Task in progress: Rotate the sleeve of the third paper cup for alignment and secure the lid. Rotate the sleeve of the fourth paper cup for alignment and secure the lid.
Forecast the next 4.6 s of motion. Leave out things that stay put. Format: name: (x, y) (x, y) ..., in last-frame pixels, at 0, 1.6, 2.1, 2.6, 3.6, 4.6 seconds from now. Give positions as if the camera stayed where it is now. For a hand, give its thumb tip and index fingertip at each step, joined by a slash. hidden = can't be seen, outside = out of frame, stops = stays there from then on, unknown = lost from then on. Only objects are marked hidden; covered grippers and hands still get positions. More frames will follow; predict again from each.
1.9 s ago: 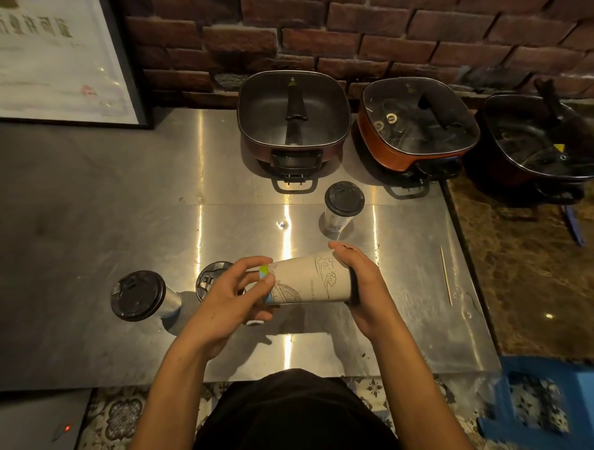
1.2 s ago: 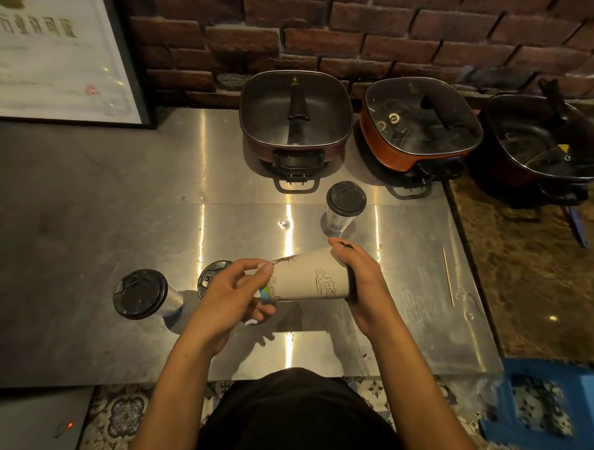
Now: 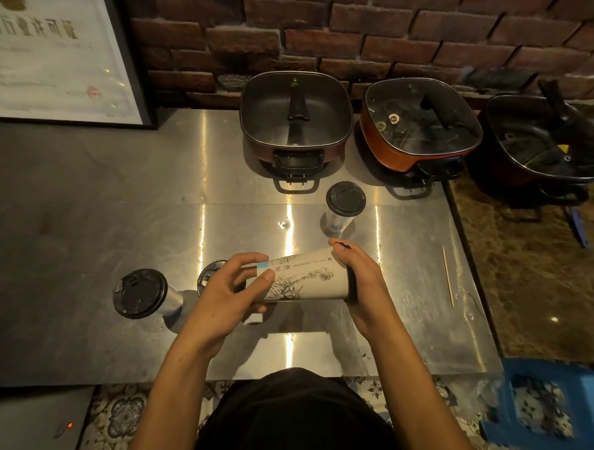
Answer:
white paper cup with black lid: (307, 276) (389, 282) (342, 246) (231, 220) (156, 243) (157, 244)
left hand: (269, 271)/(269, 259) (415, 308)/(399, 244) (370, 273)/(356, 243) (218, 215)/(209, 197) (135, 234)/(143, 230) (259, 173)/(251, 160)

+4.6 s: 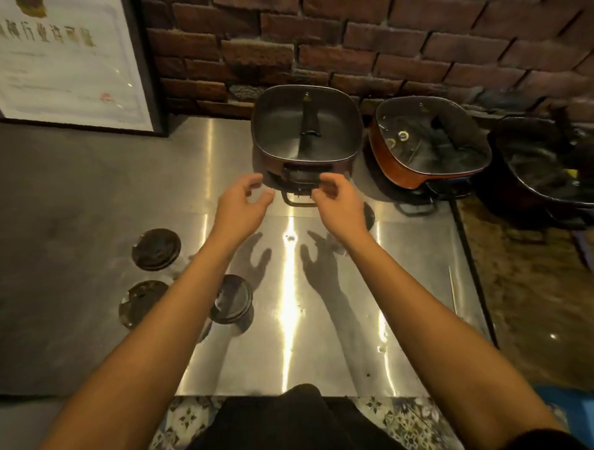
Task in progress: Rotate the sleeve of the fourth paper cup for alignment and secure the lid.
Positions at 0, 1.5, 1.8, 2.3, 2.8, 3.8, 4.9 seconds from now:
white paper cup with black lid: (368, 218) (356, 303) (356, 301) (354, 300) (362, 299) (357, 300) (345, 303)
left hand: (271, 190)/(263, 176) (345, 296)/(339, 292) (346, 263)/(345, 269) (339, 266)/(352, 283) (354, 253)/(358, 262) (336, 269)/(336, 267) (310, 268)/(309, 260)
right hand: (316, 190)/(321, 176) (379, 296)/(378, 283) (371, 268)/(363, 269) (366, 270)/(353, 283) (383, 278)/(370, 283) (369, 265)/(358, 267) (336, 310)/(337, 283)

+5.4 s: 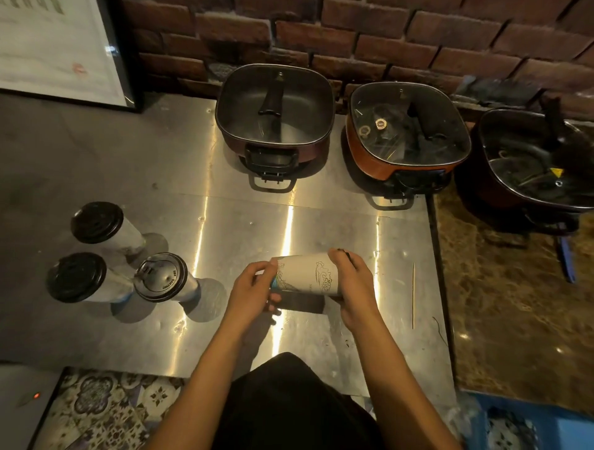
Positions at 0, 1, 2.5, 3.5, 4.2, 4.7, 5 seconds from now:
white paper cup with black lid: (308, 274) (299, 277) (303, 275) (301, 273) (322, 264) (256, 229) (208, 218)
left hand: (273, 263)/(275, 263) (269, 277)/(268, 260) (267, 279)/(266, 260) (263, 281)/(259, 256) (335, 278)/(317, 229) (268, 254)/(269, 231) (175, 216)/(170, 199)
right hand: (329, 253)/(331, 251) (320, 257)/(326, 242) (323, 255)/(328, 241) (323, 255)/(325, 240) (328, 257)/(299, 253) (289, 222)/(290, 218) (220, 210)/(223, 195)

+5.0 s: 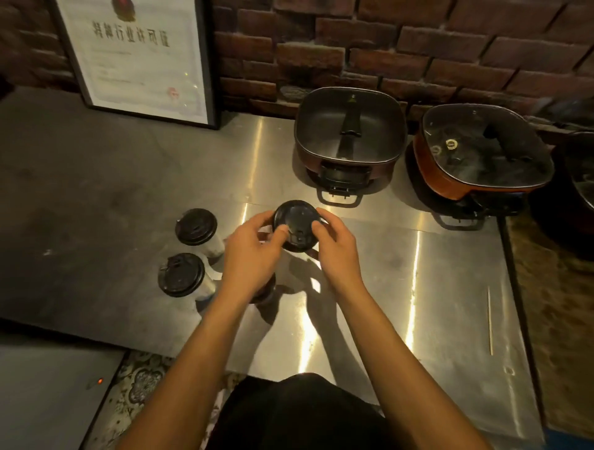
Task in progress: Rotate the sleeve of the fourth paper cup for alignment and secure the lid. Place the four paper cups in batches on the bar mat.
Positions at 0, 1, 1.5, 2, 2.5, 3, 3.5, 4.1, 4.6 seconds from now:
white paper cup with black lid: (297, 228) (256, 239) stops
white paper cup with black lid: (188, 278) (188, 278) (188, 278) (195, 288) (288, 397) outside hidden hidden hidden
white paper cup with black lid: (264, 290) (264, 290) (252, 284) (256, 294) outside outside hidden hidden hidden
left hand: (284, 226)/(276, 210) (234, 226)/(230, 210) (183, 311)/(171, 266) (210, 320)/(205, 285) (290, 419)/(297, 374) outside unknown
right hand: (318, 222)/(317, 208) (275, 235)/(283, 223) (238, 316)/(265, 280) (236, 309)/(270, 291) (316, 442)/(342, 445) outside unknown

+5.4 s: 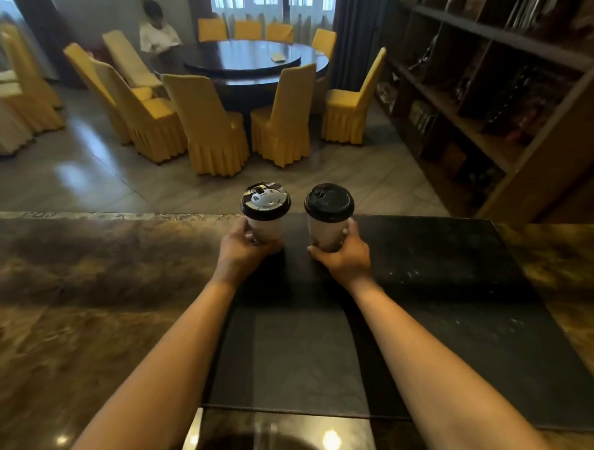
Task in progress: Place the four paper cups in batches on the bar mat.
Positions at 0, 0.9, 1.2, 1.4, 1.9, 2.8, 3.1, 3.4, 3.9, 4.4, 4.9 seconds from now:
white paper cup with black lid: (266, 215) (311, 247) stops
left hand: (279, 246)/(260, 223) outside unknown
right hand: (312, 250)/(341, 220) outside unknown

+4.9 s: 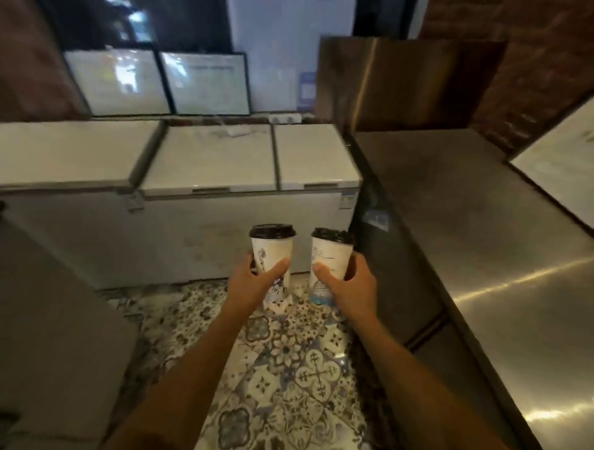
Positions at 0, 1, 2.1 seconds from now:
white paper cup with black lid: (273, 264) hidden outside
white paper cup with black lid: (329, 265) outside outside
right hand: (316, 267)/(338, 252) outside outside

